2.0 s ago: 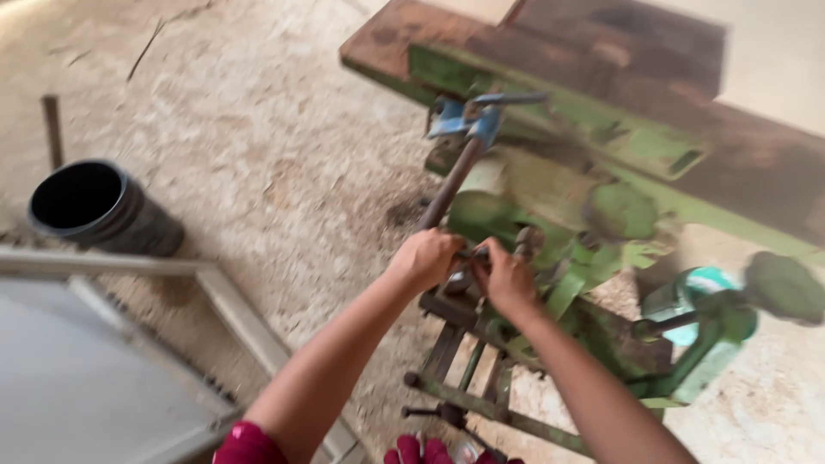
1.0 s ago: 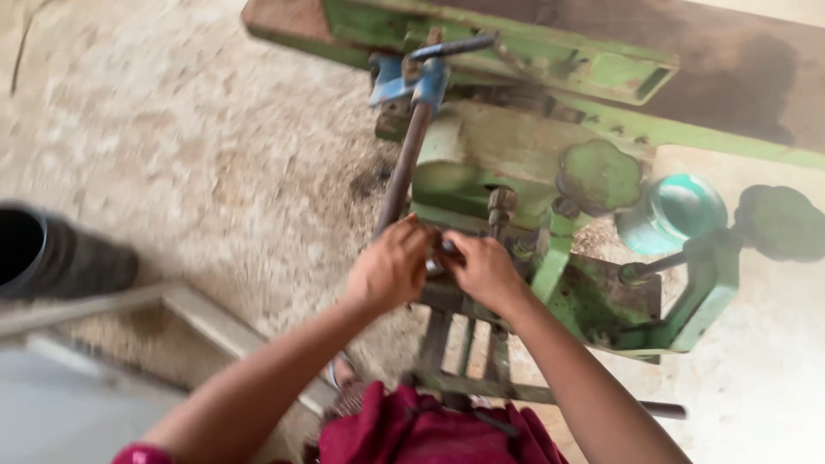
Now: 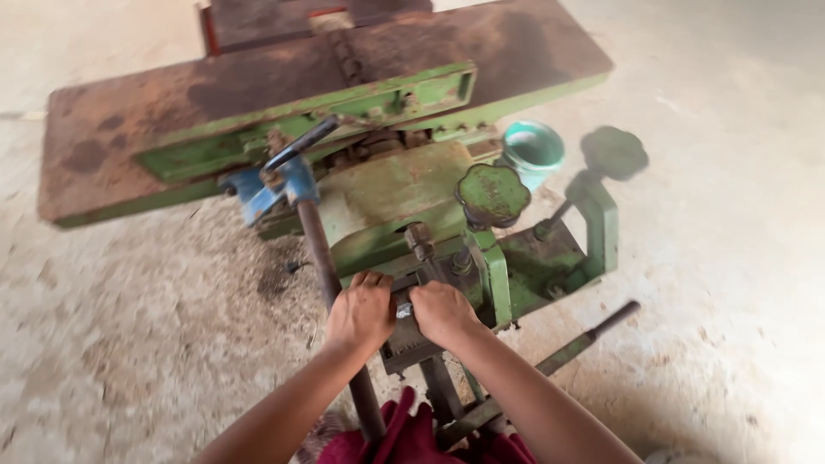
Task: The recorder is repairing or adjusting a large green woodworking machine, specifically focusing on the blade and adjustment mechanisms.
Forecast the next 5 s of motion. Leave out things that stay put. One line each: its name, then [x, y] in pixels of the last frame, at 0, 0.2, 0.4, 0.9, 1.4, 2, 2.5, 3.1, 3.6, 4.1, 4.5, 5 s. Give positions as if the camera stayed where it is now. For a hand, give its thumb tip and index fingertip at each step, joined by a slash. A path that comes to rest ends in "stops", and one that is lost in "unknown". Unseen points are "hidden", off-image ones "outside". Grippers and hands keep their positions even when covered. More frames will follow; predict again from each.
silver metal wrench-like handle: [404, 307] [405, 286] [404, 292] [421, 296] [415, 297] [411, 301] [419, 306] [413, 301] [412, 307] [400, 318] [393, 313] [387, 310]
left hand: [382, 303]/[385, 287] [378, 288]/[393, 268] [383, 278]/[391, 274] [400, 273]/[406, 269] [400, 275]/[399, 269] [391, 271]/[391, 257] [389, 279]/[388, 264] [390, 281]/[387, 262] [392, 281]/[390, 258] [390, 284]/[385, 269] stops
right hand: [430, 308]/[424, 304] [430, 294]/[424, 294] [428, 304]/[431, 302] [424, 325]/[426, 312] [429, 317]/[426, 307] [431, 324]/[429, 320] [432, 326]/[430, 328] [424, 322]/[419, 318] [424, 329]/[419, 323] [415, 340]/[404, 330] [407, 336]/[400, 328] [403, 326]/[410, 322]

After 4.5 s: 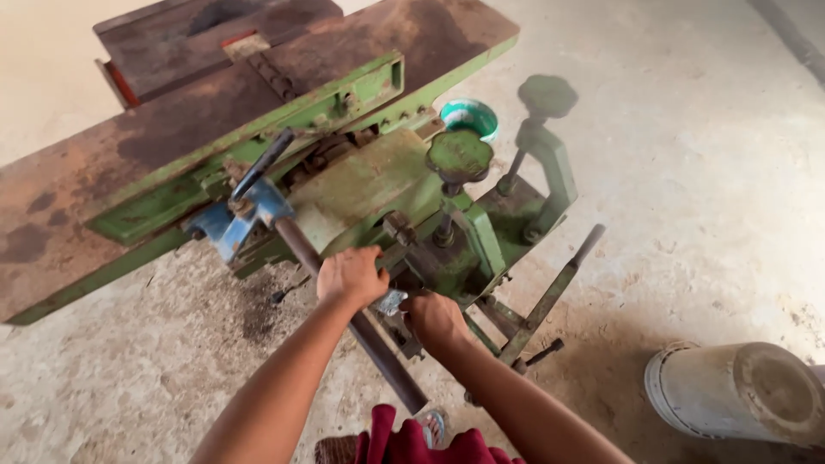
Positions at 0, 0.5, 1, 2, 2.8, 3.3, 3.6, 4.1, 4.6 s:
silver metal wrench-like handle: [393, 302] [387, 301] [386, 297] [412, 292] [385, 315] [380, 300] [386, 296] [385, 305] [381, 301]
right hand: [413, 318]/[404, 314] [406, 310]/[411, 305] [407, 297]/[406, 294] [435, 308]/[437, 302] [414, 336]/[410, 320] [412, 301]/[412, 301] [412, 299]/[410, 296] [408, 300]/[408, 295] [396, 311]/[388, 305]

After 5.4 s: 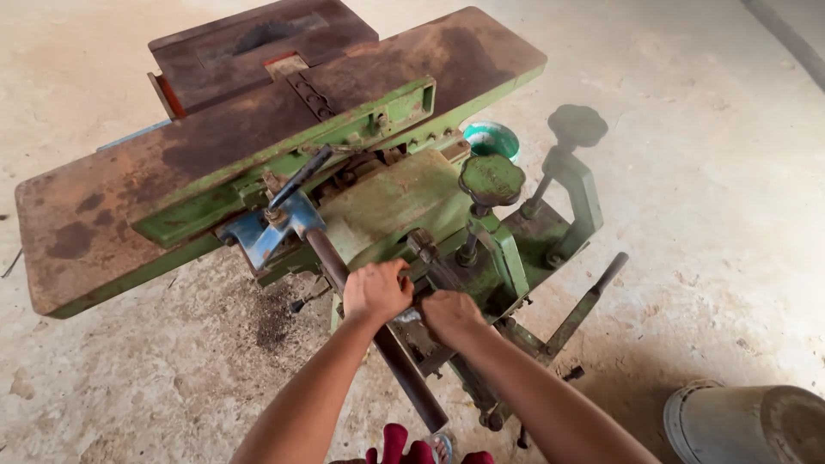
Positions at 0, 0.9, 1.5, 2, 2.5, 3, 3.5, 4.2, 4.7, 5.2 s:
silver metal wrench-like handle: [410, 314] [423, 336] [430, 304] [444, 339] [426, 281] [437, 292] [442, 306] [426, 292] [426, 295] [423, 284]
left hand: [410, 281]/[406, 269] [410, 283]/[406, 271] [411, 286]/[406, 279] [412, 285]/[408, 276] [417, 313]/[406, 294] [452, 304]/[415, 290] [439, 326]/[429, 320] [435, 312]/[415, 293] [436, 305]/[414, 287] [423, 308]/[410, 306]
right hand: [442, 327]/[436, 322] [445, 332]/[441, 332] [462, 312]/[458, 310] [468, 338]/[472, 338] [419, 307]/[443, 300] [471, 331]/[466, 311] [457, 348]/[464, 312] [449, 325]/[443, 306] [438, 321]/[438, 311] [451, 328]/[441, 305]

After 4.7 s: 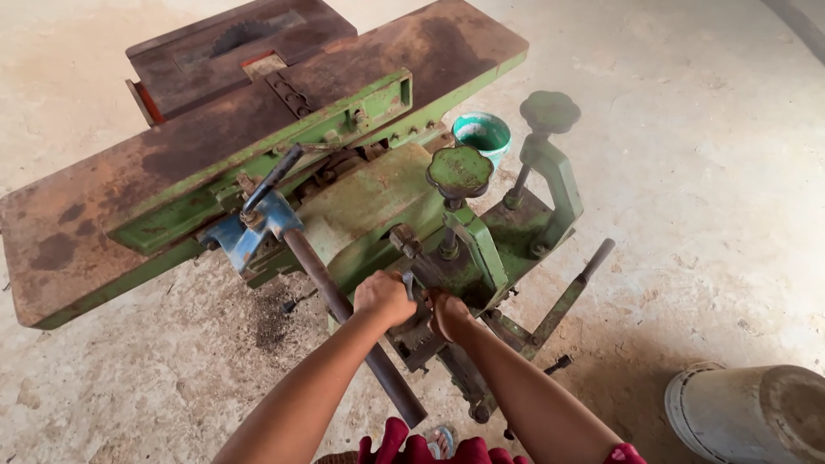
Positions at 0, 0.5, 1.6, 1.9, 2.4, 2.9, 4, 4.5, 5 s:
silver metal wrench-like handle: [410, 286] [407, 276] [420, 311] [420, 307] [416, 292] [414, 286] [427, 280] [413, 269] [423, 289]
left hand: [417, 296]/[394, 279] [404, 299]/[391, 297] [419, 337]/[420, 325] [420, 328]/[407, 318] [414, 309]/[415, 297] [411, 302]/[396, 294] [437, 305]/[419, 297] [417, 290]/[400, 285] [396, 295]/[394, 297]
right hand: [426, 312]/[426, 301] [438, 318]/[428, 295] [435, 316]/[425, 291] [436, 312]/[426, 292] [436, 306]/[425, 294] [438, 313]/[427, 298] [436, 297]/[424, 296] [439, 308]/[429, 295] [426, 304]/[427, 291]

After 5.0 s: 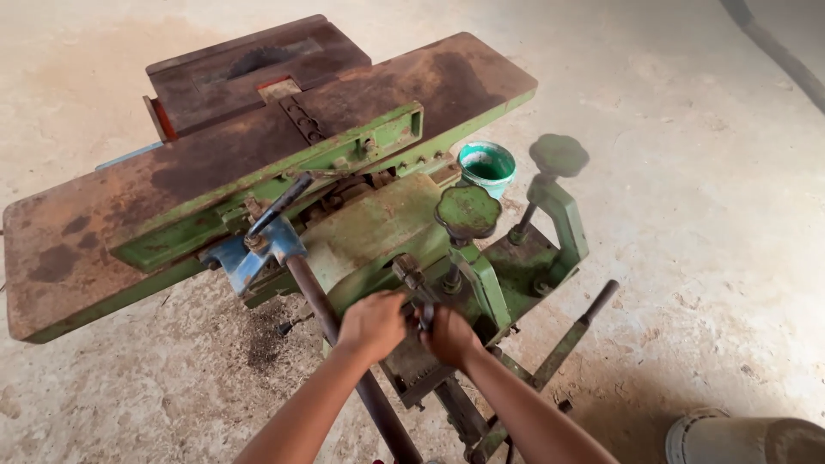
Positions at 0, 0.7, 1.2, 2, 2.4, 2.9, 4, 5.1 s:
silver metal wrench-like handle: [427, 316] [408, 361] [413, 359] [404, 361] [429, 323] [424, 308] [419, 305] [411, 312]
left hand: [400, 322]/[397, 324] [374, 311]/[378, 302] [381, 311]/[379, 311] [385, 316]/[380, 313] [384, 316]/[380, 312] [383, 316]/[381, 308] [379, 305]/[378, 294] [377, 308]/[382, 286]
right hand: [429, 332]/[430, 318] [397, 361]/[388, 361] [403, 340]/[404, 347] [388, 368]/[382, 366] [398, 331]/[398, 327] [419, 332]/[424, 318] [407, 328]/[432, 329] [395, 329]/[405, 326]

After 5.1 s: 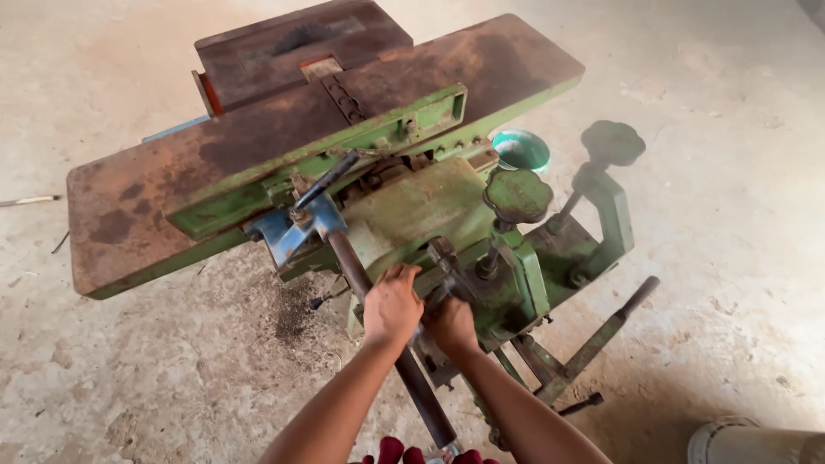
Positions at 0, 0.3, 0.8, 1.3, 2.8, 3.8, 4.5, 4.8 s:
silver metal wrench-like handle: [438, 298] [432, 306] [433, 334] [430, 305] [447, 303] [375, 214] stops
left hand: [409, 290]/[415, 269] [408, 292]/[415, 267] [410, 287]/[417, 269] [410, 289]/[417, 270] [412, 293]/[417, 275] [439, 211]/[436, 210] [396, 121]/[422, 142] [391, 130]/[401, 113]
right hand: [420, 314]/[430, 312] [412, 332]/[432, 310] [432, 326]/[418, 311] [430, 320]/[438, 315] [436, 302]/[458, 315] [455, 210]/[443, 208] [421, 162]/[439, 143] [408, 158]/[410, 164]

